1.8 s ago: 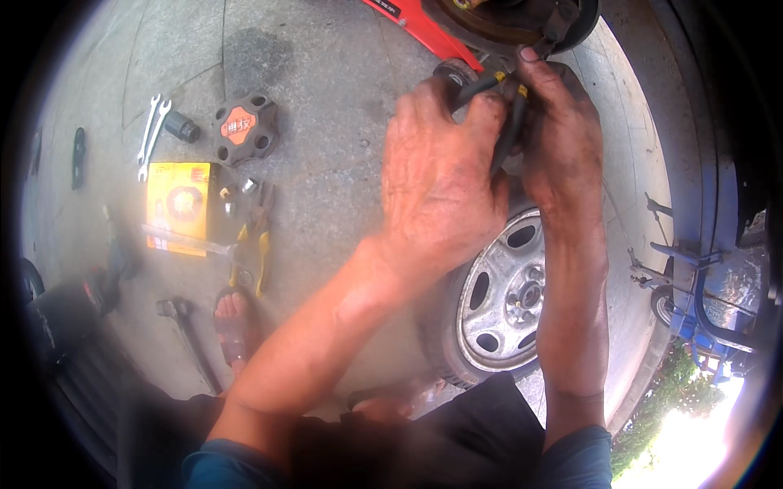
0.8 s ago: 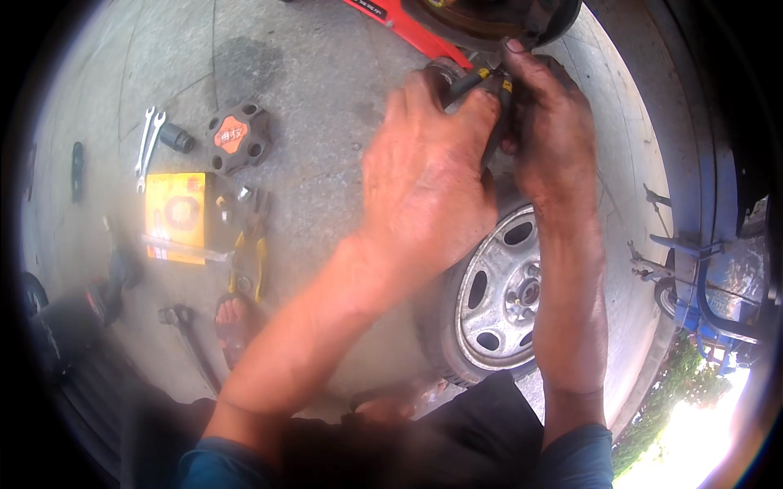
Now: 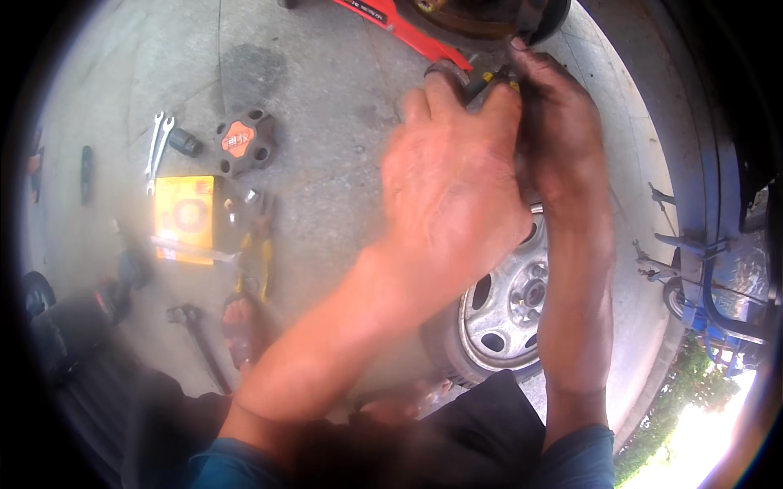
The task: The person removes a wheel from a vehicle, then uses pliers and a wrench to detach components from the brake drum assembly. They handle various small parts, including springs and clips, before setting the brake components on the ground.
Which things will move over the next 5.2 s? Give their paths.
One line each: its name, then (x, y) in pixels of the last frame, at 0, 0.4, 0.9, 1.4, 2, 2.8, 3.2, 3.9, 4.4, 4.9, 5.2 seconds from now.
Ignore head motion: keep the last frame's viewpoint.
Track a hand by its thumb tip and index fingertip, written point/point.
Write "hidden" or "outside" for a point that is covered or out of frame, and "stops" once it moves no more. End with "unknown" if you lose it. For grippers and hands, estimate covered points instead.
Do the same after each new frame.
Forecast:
black-handled snap ring pliers: (499, 81) (552, 91) (516, 81) (497, 75) (429, 157) (335, 217) (312, 212) (319, 208) (317, 178) (320, 218) hidden
small metal retaining clip: hidden hidden hidden hidden hidden (380, 191) (366, 202) (369, 209) (367, 186) (372, 156) (367, 159)
left hand: (488, 166)/(497, 116) (504, 164)/(488, 93) (466, 150)/(463, 122) (450, 145)/(455, 115) (389, 216)/(397, 188) (320, 244)/(337, 222) (287, 196)/(314, 197) (300, 217)/(320, 182) (288, 180)/(317, 145) (296, 230)/(302, 199) (326, 250)/(324, 218)
right hand: (517, 48)/(507, 63) (511, 40)/(498, 45) (548, 55)/(542, 54) (534, 46)/(531, 39) (478, 110)/(473, 107) (388, 176)/(386, 176) (376, 194)/(369, 192) (376, 201)/(376, 206) (391, 180)/(373, 188) (380, 158)/(385, 152) (439, 121)/(443, 119)

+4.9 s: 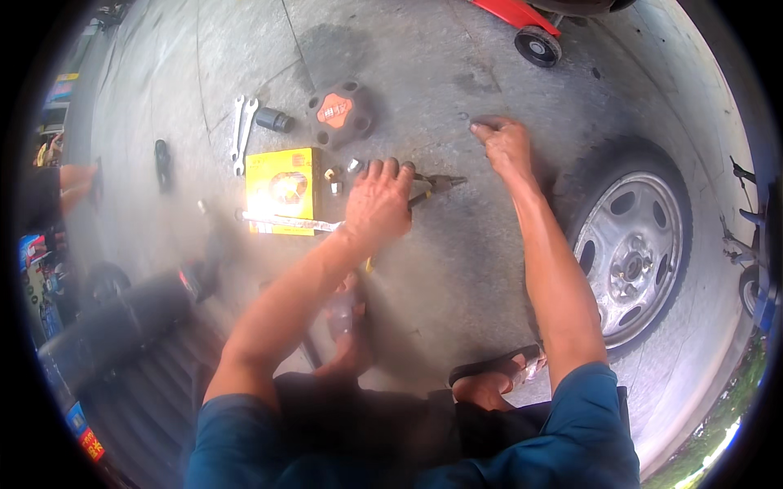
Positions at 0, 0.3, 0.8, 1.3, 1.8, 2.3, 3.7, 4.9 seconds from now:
black-handled snap ring pliers: (428, 185) hidden hidden hidden (409, 192) stops
long silver wrench: (291, 222) (291, 222) (291, 222) (291, 222) (291, 222) (312, 229) (658, 108) (669, 82)
dark two-hole link plate: hidden outside outside outside (473, 138) (461, 154) stops
left hand: (399, 200)/(405, 169) (433, 218)/(430, 186) outside outside (278, 150)/(274, 145) (281, 240)/(285, 220) (679, 135)/(670, 123) (686, 135)/(687, 107)
right hand: (479, 127)/(482, 121) (540, 85)/(542, 83) outside outside (484, 136)/(493, 128) (422, 201)/(430, 186) (682, 214)/(686, 193) (715, 166)/(712, 149)

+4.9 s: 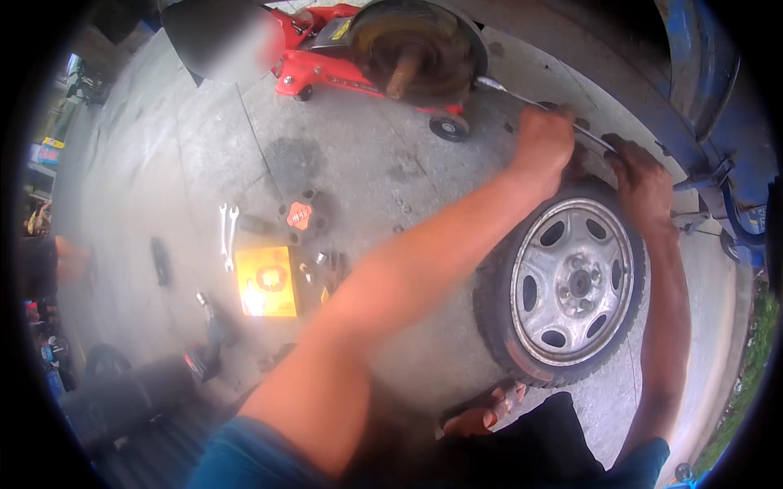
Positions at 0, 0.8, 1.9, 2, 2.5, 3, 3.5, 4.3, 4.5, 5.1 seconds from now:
long silver wrench: (553, 116) (550, 142) (550, 122) (550, 110) (565, 87) (574, 94) (559, 91) (262, 178) (150, 174) (217, 130)
left hand: (571, 158)/(569, 132) (558, 136)/(557, 126) (538, 94)/(556, 121) (539, 86)/(553, 111) (560, 62)/(578, 85) (557, 62)/(568, 71) (543, 56)/(559, 70) (284, 192)/(286, 176) (150, 149)/(182, 145) (183, 164)/(215, 127)
right hand: (610, 169)/(605, 155) (600, 197)/(603, 176) (609, 208)/(613, 167) (616, 198)/(619, 161) (641, 149)/(637, 137) (640, 127)/(646, 121) (617, 136)/(636, 136) (464, 90)/(490, 69) outside outside

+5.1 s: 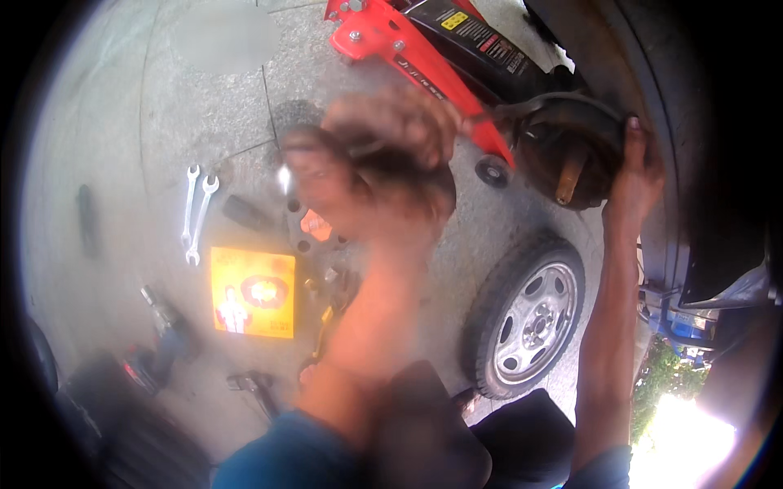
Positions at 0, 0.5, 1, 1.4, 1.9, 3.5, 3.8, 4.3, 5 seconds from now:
long silver wrench: (410, 137) (432, 93) (457, 75) (453, 151) (439, 101) (418, 273) (524, 277) (585, 245) (583, 240)
left hand: (250, 143)/(396, 119) (360, 18)/(370, 57) (405, 33)/(416, 50) (415, 68)/(434, 67) (370, 65)/(386, 76) (352, 296)/(346, 286) (424, 351)/(440, 336) (403, 345)/(412, 329) (438, 322)/(446, 313)
right hand: (636, 118)/(632, 122) (634, 128)/(630, 126) (632, 123)/(622, 117) (630, 129)/(628, 122) (625, 118)/(621, 108) (428, 313)/(391, 291) (522, 290)/(508, 285) (592, 263)/(589, 257) (591, 261)/(594, 241)

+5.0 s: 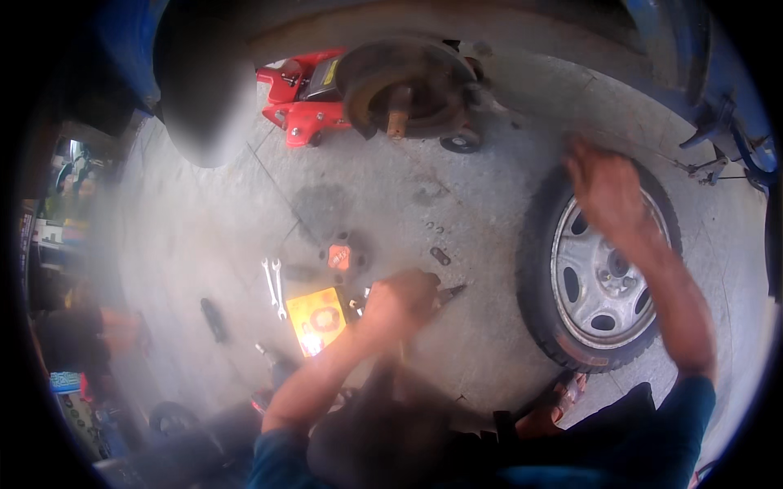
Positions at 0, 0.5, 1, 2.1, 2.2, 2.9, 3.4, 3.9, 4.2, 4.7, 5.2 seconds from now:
long silver wrench: (557, 137) (551, 135) (571, 101) (550, 121) (555, 115) (554, 119) (575, 140) (513, 260) (475, 293) (485, 277) (579, 134)
left hand: (435, 297)/(439, 287) (441, 307)/(444, 296) (465, 295)/(468, 284) (429, 289)/(433, 281) (439, 280)/(443, 271) (536, 252)/(535, 244) (450, 216)/(437, 203) (372, 109)/(359, 109) (377, 150)/(365, 138) (445, 291)/(459, 268) (578, 164)/(598, 149)
right hand: (587, 153)/(573, 129) (586, 159)/(570, 126) (577, 115)/(567, 94) (545, 117)/(554, 122) (549, 115)/(561, 124) (555, 128)/(559, 125) (607, 169)/(606, 165) (530, 269)/(537, 255) (463, 202)/(479, 186) (515, 292)/(525, 278) (636, 206)/(636, 176)

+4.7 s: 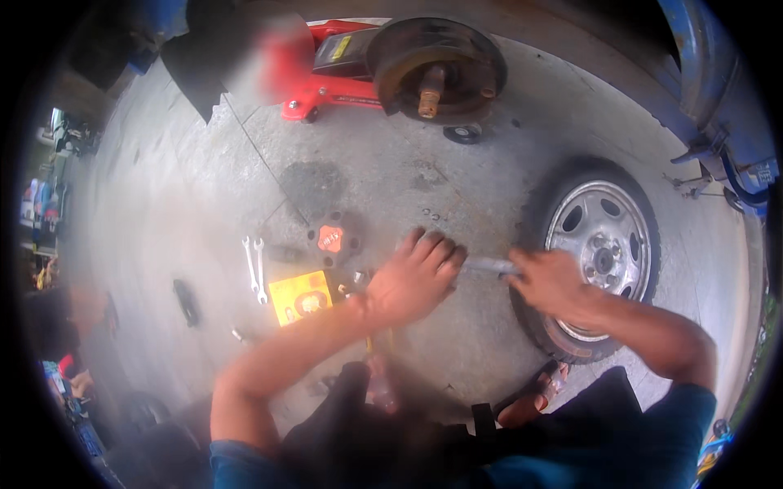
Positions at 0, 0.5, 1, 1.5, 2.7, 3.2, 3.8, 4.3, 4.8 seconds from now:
long silver wrench: (483, 265) (590, 138) (582, 111) (571, 84) (565, 97) (571, 86) (574, 69) (567, 68) (557, 124)
left hand: (446, 277)/(463, 254) (588, 164)/(607, 154) (567, 119)/(582, 106) (453, 143)/(442, 112) (385, 93)/(369, 80) (385, 97)/(373, 83) (381, 97)/(372, 76) (395, 97)/(378, 81) (375, 131)/(368, 107)
right hand: (512, 281)/(521, 268) (635, 207)/(637, 182) (633, 146)/(643, 138) (630, 119)/(640, 111) (632, 145)/(631, 126) (633, 126)/(644, 113) (626, 96)/(636, 81) (624, 97)/(639, 82) (592, 185)/(603, 182)

